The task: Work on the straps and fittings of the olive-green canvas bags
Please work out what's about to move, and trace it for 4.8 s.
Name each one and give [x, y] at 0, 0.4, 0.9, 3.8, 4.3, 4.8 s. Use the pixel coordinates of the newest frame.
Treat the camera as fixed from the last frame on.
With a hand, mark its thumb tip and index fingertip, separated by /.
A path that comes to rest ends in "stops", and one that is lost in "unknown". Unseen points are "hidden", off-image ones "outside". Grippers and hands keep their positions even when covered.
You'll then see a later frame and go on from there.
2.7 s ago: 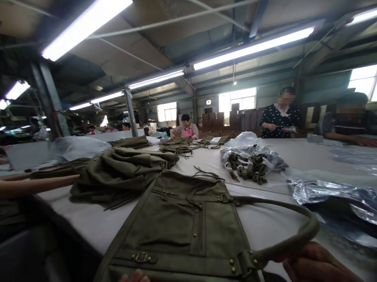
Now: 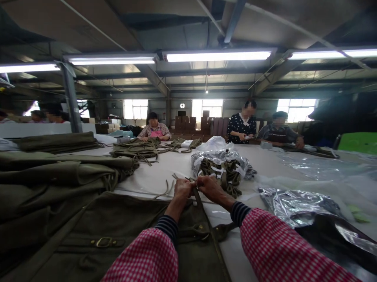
olive-green canvas bag: [138, 239] [126, 247] [154, 264] hidden hidden [130, 244]

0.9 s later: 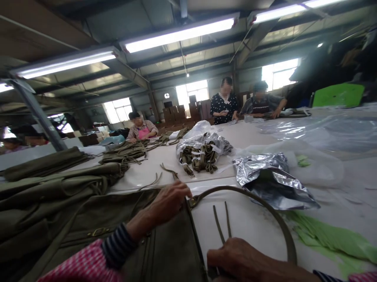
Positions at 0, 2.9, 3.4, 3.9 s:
olive-green canvas bag: [130, 235] hidden hidden [116, 229]
small green paper sheet: hidden [364, 247] [355, 243] [236, 218]
right hand: outside/[212, 281] outside/[365, 239] outside [239, 211]/[249, 220]

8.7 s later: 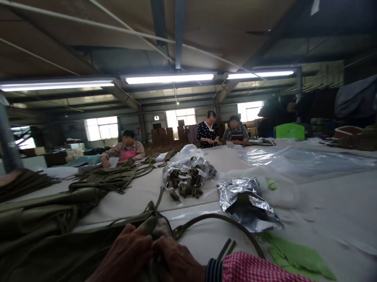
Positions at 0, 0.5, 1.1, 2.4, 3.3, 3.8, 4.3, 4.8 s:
olive-green canvas bag: [88, 255] [76, 270] [76, 273] [116, 264] outside outside outside outside
coiled olive strap with white band: hidden hidden [176, 194] [187, 236] stops
left hand: [153, 248]/[148, 254] [147, 259]/[148, 261] [146, 255]/[150, 259] [149, 250]/[149, 258] unknown
right hand: [158, 276]/[152, 254] [170, 217]/[165, 211] [177, 187]/[177, 192] [269, 248]/[271, 250] [293, 279]/outside [278, 261]/[294, 275] [199, 234]/[201, 236] [200, 252]/[202, 250]

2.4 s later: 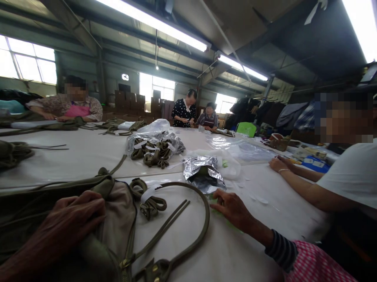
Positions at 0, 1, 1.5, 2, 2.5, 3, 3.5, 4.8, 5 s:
olive-green canvas bag: [50, 227] outside outside outside outside outside outside hidden [12, 219]
coiled olive strap with white band: [147, 198] [147, 198] [147, 198] [147, 198] [147, 198] [160, 196] stops
right hand: [213, 204]/[214, 205] [225, 219]/[230, 227] [218, 210]/[225, 217] [161, 195]/[162, 197] [160, 209]/[162, 207] [181, 199]/[183, 202] [197, 202]/[201, 209] unknown

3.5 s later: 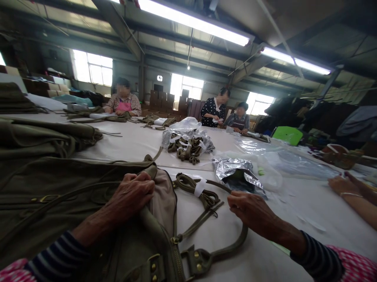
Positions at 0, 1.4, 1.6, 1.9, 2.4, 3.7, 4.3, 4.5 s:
olive-green canvas bag: [77, 215] hidden [99, 181] [94, 189] [86, 194] [65, 225] [74, 216] [73, 216]

